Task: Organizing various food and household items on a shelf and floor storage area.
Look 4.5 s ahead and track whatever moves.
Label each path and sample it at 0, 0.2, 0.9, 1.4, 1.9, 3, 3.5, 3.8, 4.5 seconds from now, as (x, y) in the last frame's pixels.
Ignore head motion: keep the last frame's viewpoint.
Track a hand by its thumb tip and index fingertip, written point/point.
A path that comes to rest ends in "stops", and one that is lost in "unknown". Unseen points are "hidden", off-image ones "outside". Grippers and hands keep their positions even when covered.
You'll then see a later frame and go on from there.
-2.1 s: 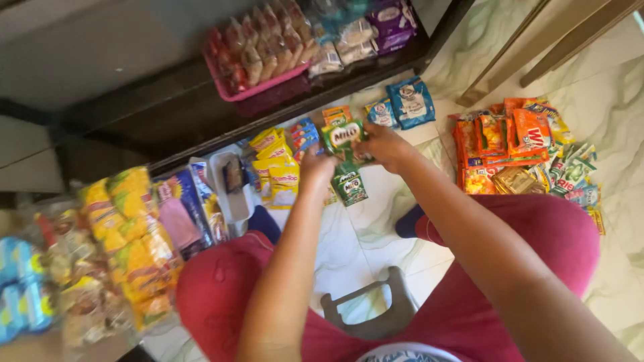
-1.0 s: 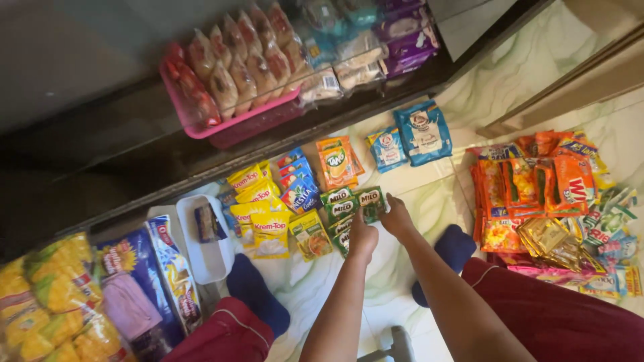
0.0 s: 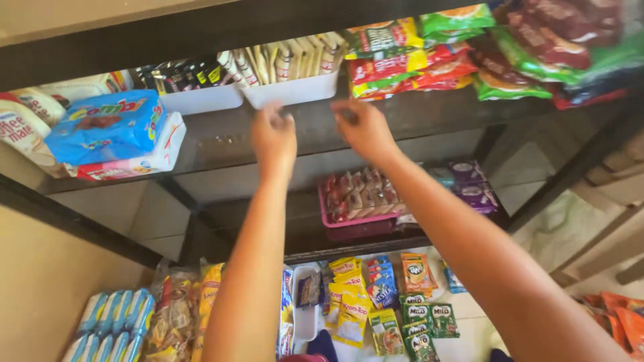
white tray of cream-colored sachets: (287, 72) (286, 73) (284, 80) (315, 136) (496, 224) (532, 316) (551, 323) (555, 307) (542, 257)
left hand: (289, 117)/(276, 102) (275, 109)/(253, 77) (269, 113)/(261, 101) (289, 177)/(277, 163) (435, 278)/(445, 267) (480, 329)/(477, 321) (502, 350)/(491, 329) (497, 361)/(507, 345) (526, 326)/(520, 308)
right hand: (337, 120)/(335, 109) (314, 92)/(309, 72) (305, 102)/(302, 91) (343, 157)/(342, 150) (517, 253)/(514, 251) (535, 342)/(534, 335) outside/(511, 359) outside/(542, 353) (558, 342)/(543, 329)

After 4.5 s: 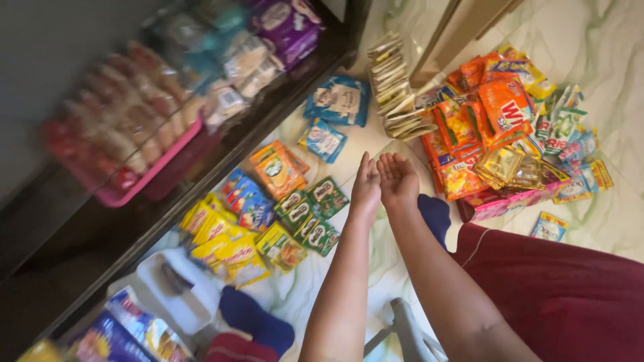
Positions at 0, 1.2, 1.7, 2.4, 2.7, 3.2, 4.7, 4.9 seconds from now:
white tray of black Kopiko sachets: hidden hidden hidden hidden hidden outside (366, 119) (368, 121)
left hand: (376, 170)/(367, 151) outside outside outside outside (41, 234)/(41, 194) (365, 146)/(352, 127) (365, 148)/(349, 133)
right hand: (409, 159)/(395, 154) outside outside outside outside (95, 199)/(120, 135) (380, 135)/(384, 119) (380, 139)/(382, 122)

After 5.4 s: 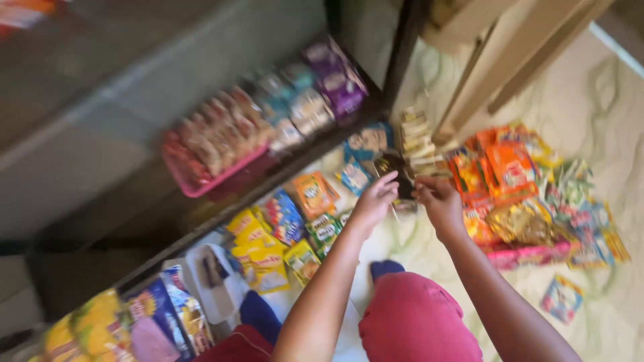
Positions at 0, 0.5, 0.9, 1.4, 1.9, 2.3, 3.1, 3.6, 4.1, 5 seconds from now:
dark green and red Pancit Canton packs: outside outside outside outside outside outside (212, 184) (338, 216) (356, 223) (350, 198)
left hand: (395, 191)/(394, 171) (219, 143)/(226, 114) outside outside outside outside (203, 222)/(203, 177) (336, 240)/(323, 219) (355, 240)/(343, 223) (342, 210)/(327, 195)
right hand: (419, 185)/(421, 179) (295, 106)/(284, 101) outside outside outside outside (263, 200)/(262, 146) (358, 228)/(356, 213) (363, 226)/(366, 217) (355, 206)/(362, 187)

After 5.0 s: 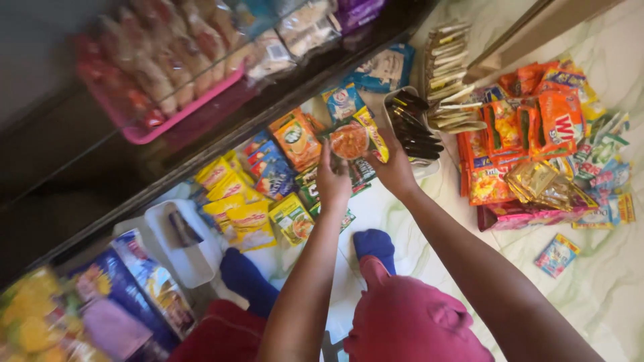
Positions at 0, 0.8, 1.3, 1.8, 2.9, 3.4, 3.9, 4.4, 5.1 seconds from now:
dark green and red Pancit Canton packs: (358, 147) (353, 184) (353, 184) (353, 184) hidden hidden hidden hidden hidden
lime-green and yellow topped noodle packs: hidden hidden hidden hidden (361, 165) (361, 154) (379, 160) stops

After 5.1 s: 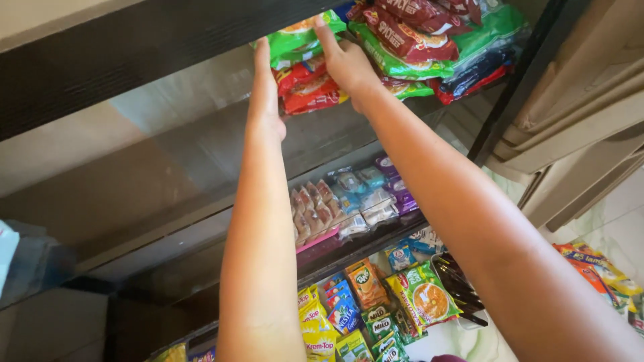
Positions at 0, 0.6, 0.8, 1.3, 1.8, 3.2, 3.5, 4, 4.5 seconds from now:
stack of bright green and red noodle packs: (303, 58) (299, 77) (303, 78) (337, 131) (420, 240) (452, 343) (459, 337) (451, 340) (451, 340)
left hand: (259, 41)/(287, 46) (256, 53)/(284, 54) (265, 56)/(288, 59) (303, 126)/(323, 110) (417, 260)/(410, 226) (448, 347)/(424, 327) (453, 334)/(422, 316) (461, 289)/(458, 279) (372, 99)/(376, 104)
right hand: (320, 23)/(319, 46) (320, 32)/(307, 62) (326, 39)/(309, 67) (392, 104)/(362, 119) (483, 239)/(446, 237) (477, 345)/(465, 333) (489, 334)/(481, 323) (507, 308)/(488, 293) (493, 67)/(496, 45)

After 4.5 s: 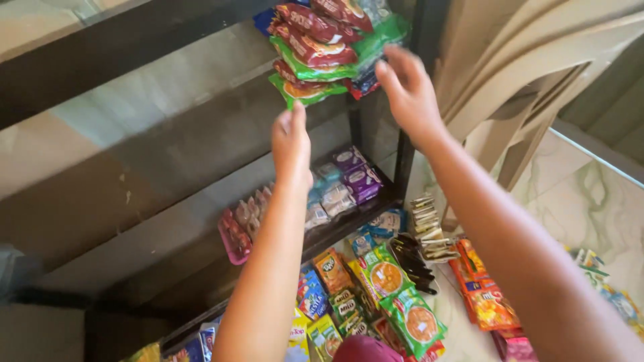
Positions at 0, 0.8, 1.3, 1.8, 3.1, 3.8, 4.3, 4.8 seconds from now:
stack of maroon spicy beef and green noodle packs: (315, 50) (306, 71) (295, 80) (301, 82) (465, 285) (456, 307) stops
left hand: (296, 104)/(307, 109) (282, 73)/(291, 86) (273, 82)/(285, 97) (283, 91)/(287, 97) (447, 307)/(442, 297) (452, 322)/(441, 307) (446, 324)/(429, 312) (440, 302)/(430, 291)
right hand: (382, 68)/(386, 51) (314, 41)/(334, 18) (296, 62)/(311, 35) (314, 74)/(317, 59) (473, 298)/(470, 279) (462, 329)/(473, 293) (451, 341)/(466, 299) (447, 311)/(462, 279)

